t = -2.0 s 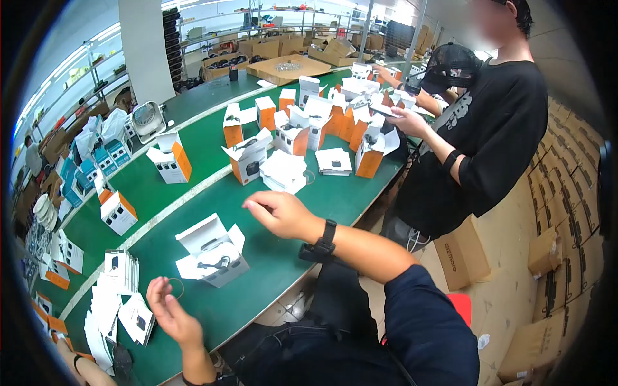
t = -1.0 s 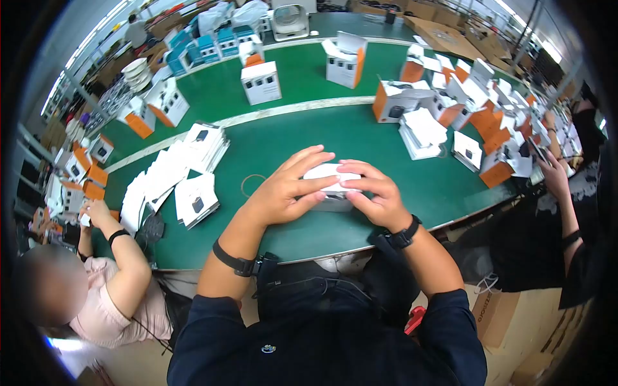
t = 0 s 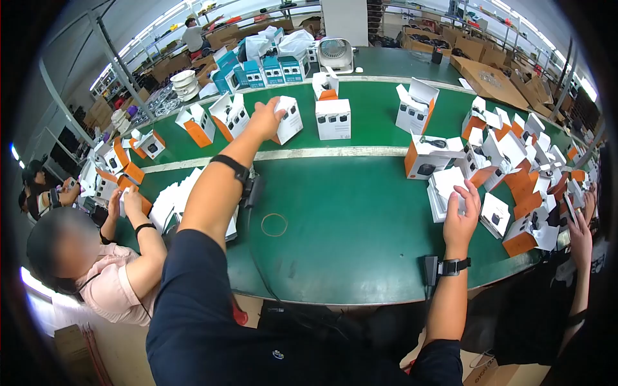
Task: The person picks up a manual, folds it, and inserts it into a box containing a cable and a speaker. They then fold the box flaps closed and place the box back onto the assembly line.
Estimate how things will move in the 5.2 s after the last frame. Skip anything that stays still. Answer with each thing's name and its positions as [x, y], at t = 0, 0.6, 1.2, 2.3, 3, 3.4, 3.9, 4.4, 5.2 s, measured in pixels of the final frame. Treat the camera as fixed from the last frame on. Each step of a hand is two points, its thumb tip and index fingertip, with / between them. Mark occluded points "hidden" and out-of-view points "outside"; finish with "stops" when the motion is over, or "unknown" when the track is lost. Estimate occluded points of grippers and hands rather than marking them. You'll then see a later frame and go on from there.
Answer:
white and orange speaker box: [286, 120] [385, 159] stops
white and orange speaker box: [415, 108] [438, 111] [435, 77] [360, 237] stops
white paper manual: [448, 183] [448, 183] [448, 183] [446, 184] [478, 178] [415, 289] [373, 295] [363, 317] [406, 281]
left hand: [286, 113]/[281, 101] [418, 105]/[424, 98] [421, 77]/[416, 71] [336, 255]/[342, 246] [332, 261]/[337, 247] [366, 319]/[373, 277] [365, 293]/[371, 291] [332, 306]/[362, 315] [325, 280]/[327, 280]
right hand: [452, 195]/[454, 188] [446, 205]/[454, 197] [442, 204]/[447, 200] [439, 200]/[444, 198] [459, 182]/[462, 180] [458, 285]/[447, 269] [396, 311]/[387, 295] [378, 317]/[370, 304] [415, 286]/[413, 281]

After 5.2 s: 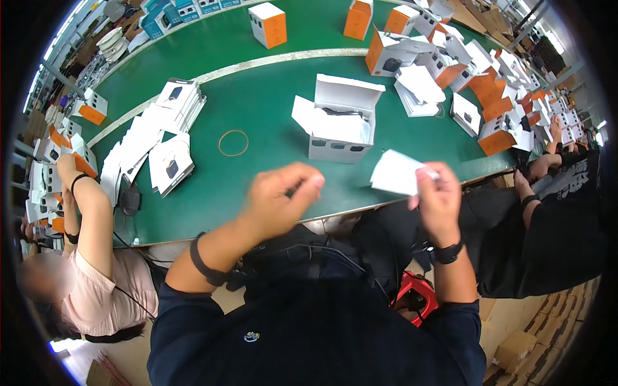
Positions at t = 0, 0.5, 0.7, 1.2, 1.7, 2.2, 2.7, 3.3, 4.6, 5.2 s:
white and orange speaker box: [341, 125] [349, 124] [350, 123] [341, 124] [346, 121] [339, 129] [337, 130] [352, 146] outside outside
white and orange speaker box: [92, 106] [92, 106] [92, 106] [92, 106] [92, 106] [92, 106] [92, 106] [92, 106] [92, 106] [206, 22]
white paper manual: [401, 174] [355, 100] [353, 106] hidden hidden hidden hidden hidden hidden hidden
white paper manual: hidden hidden hidden hidden hidden hidden [428, 84] [428, 84] [415, 73] [426, 118]
left hand: [318, 183]/[319, 183] [340, 140]/[337, 121] [338, 144]/[336, 123] [335, 146]/[337, 123] [338, 148]/[334, 126] [336, 144]/[335, 128] [274, 111]/[275, 90] [331, 149]/[334, 142] [289, 27]/[276, 13] [215, 23]/[216, 22]
right hand: [416, 175]/[411, 171] [380, 100]/[382, 95] [388, 109]/[384, 102] [353, 121]/[352, 113] [346, 112]/[353, 114] [352, 134]/[349, 123] [414, 130]/[406, 131] [372, 161]/[360, 129] [408, 84]/[417, 83] [451, 121]/[440, 121]

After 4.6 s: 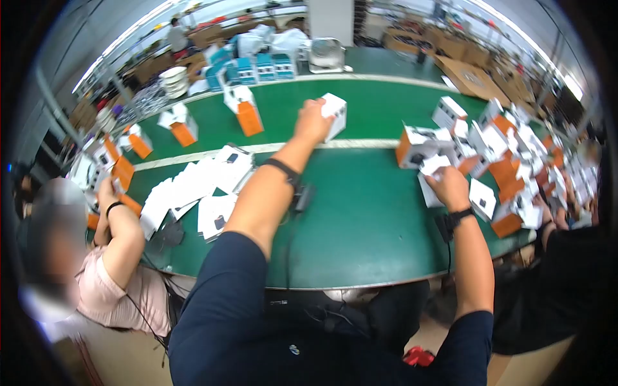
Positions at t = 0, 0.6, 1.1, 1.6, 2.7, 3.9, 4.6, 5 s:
white and orange speaker box: [331, 116] [366, 138] [366, 138] [366, 138] [366, 138] [366, 138] [366, 138] hidden
white and orange speaker box: [245, 111] [264, 110] [340, 205] [341, 200] [345, 203] [338, 191] [334, 206] [336, 222]
white paper manual: [435, 166] [438, 210] [402, 248] [357, 261] [393, 204] hidden hidden hidden
left hand: [332, 117]/[322, 102] [271, 101]/[271, 100] [314, 217]/[320, 212] [347, 263]/[355, 257] [341, 210]/[339, 196] [331, 220]/[333, 201] [301, 173]/[301, 155] [336, 223]/[345, 201]
right hand: [428, 177]/[437, 175] [459, 212]/[450, 212] [423, 250]/[420, 236] [373, 262]/[374, 250] [403, 206]/[404, 200] [346, 202]/[347, 195] [380, 187]/[378, 180] [352, 210]/[349, 196]

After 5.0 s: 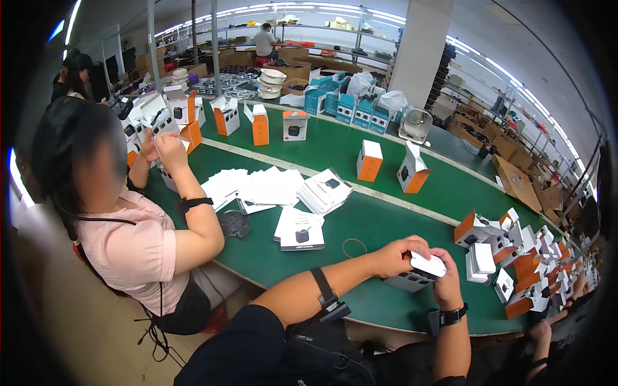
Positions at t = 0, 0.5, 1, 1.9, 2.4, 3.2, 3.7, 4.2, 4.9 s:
white and orange speaker box: [416, 270] [423, 269] [426, 194] [487, 217] stops
white and orange speaker box: [412, 170] [412, 170] [412, 170] [467, 188] [490, 212] [425, 261] stops
white paper manual: hidden [485, 256] [485, 256] [487, 255] [485, 258] [484, 288] [430, 317] [424, 328] [438, 311]
left hand: [416, 271]/[430, 255] [412, 280]/[432, 273] [403, 192]/[400, 172] [460, 178]/[456, 178] [461, 197]/[463, 194] [437, 295]/[440, 281] [427, 310]/[430, 315] [399, 321]/[425, 331] [415, 300]/[409, 305]
right hand: [428, 264]/[429, 253] [428, 283]/[429, 277] [478, 268]/[488, 262] [479, 267]/[486, 265] [475, 272]/[484, 266] [499, 299]/[492, 297] [434, 328]/[432, 317] [430, 324]/[421, 320] [455, 309]/[452, 309]

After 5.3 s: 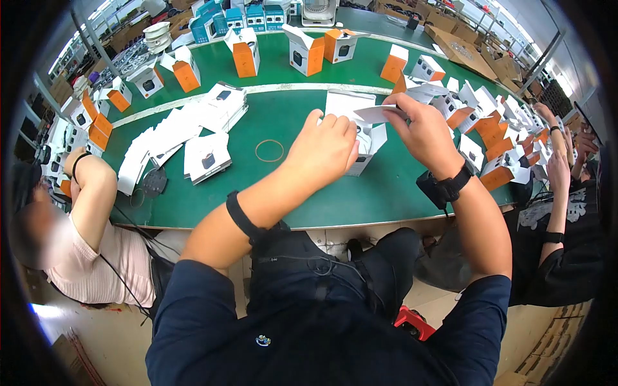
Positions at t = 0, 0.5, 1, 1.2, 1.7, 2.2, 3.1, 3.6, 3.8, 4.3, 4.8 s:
white and orange speaker box: [356, 140] [354, 142] [351, 136] [347, 139] [345, 144] [351, 154] [342, 50] [396, 48] stops
white and orange speaker box: [244, 53] [244, 53] [244, 53] [244, 53] [244, 53] [244, 53] [244, 53] [397, 48] [401, 57] [372, 128] [361, 140]
white paper manual: [378, 114] [359, 126] [352, 129] hidden hidden hidden hidden hidden hidden hidden hidden
left hand: [354, 146]/[350, 131] [346, 156]/[348, 139] [343, 156]/[345, 144] [342, 155]/[345, 143] [286, 124]/[286, 102] [343, 155]/[354, 144] [330, 57]/[319, 44] [379, 50]/[373, 48] [375, 50]/[371, 49] [317, 129]/[324, 116] [309, 136]/[319, 132]
right hand: [388, 115]/[390, 106] [376, 126]/[375, 122] [356, 132]/[360, 127] [360, 139]/[358, 136] [420, 144]/[415, 147] [367, 150]/[363, 134] [428, 137]/[438, 128] [429, 137]/[438, 132] [428, 137]/[438, 132] [423, 127]/[435, 124] [420, 123]/[428, 125]

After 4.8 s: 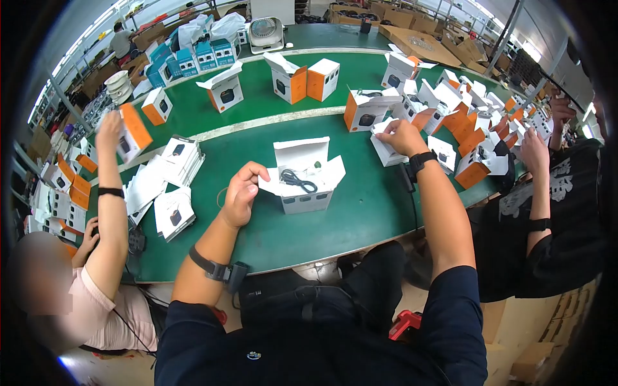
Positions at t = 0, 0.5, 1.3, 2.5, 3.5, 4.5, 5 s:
white paper manual: [387, 131] [416, 122] [354, 236] [330, 260] hidden hidden hidden
left hand: [252, 187]/[265, 177] [260, 204]/[258, 182] [341, 229]/[339, 216] [323, 254]/[324, 248] [301, 202]/[299, 192] [304, 187]/[310, 162] [297, 202]/[315, 187]
right hand: [378, 136]/[388, 136] [431, 123]/[428, 121] [380, 229]/[366, 222] [335, 256]/[332, 254] [308, 176]/[306, 170] [320, 174]/[315, 163] [329, 200]/[323, 192]

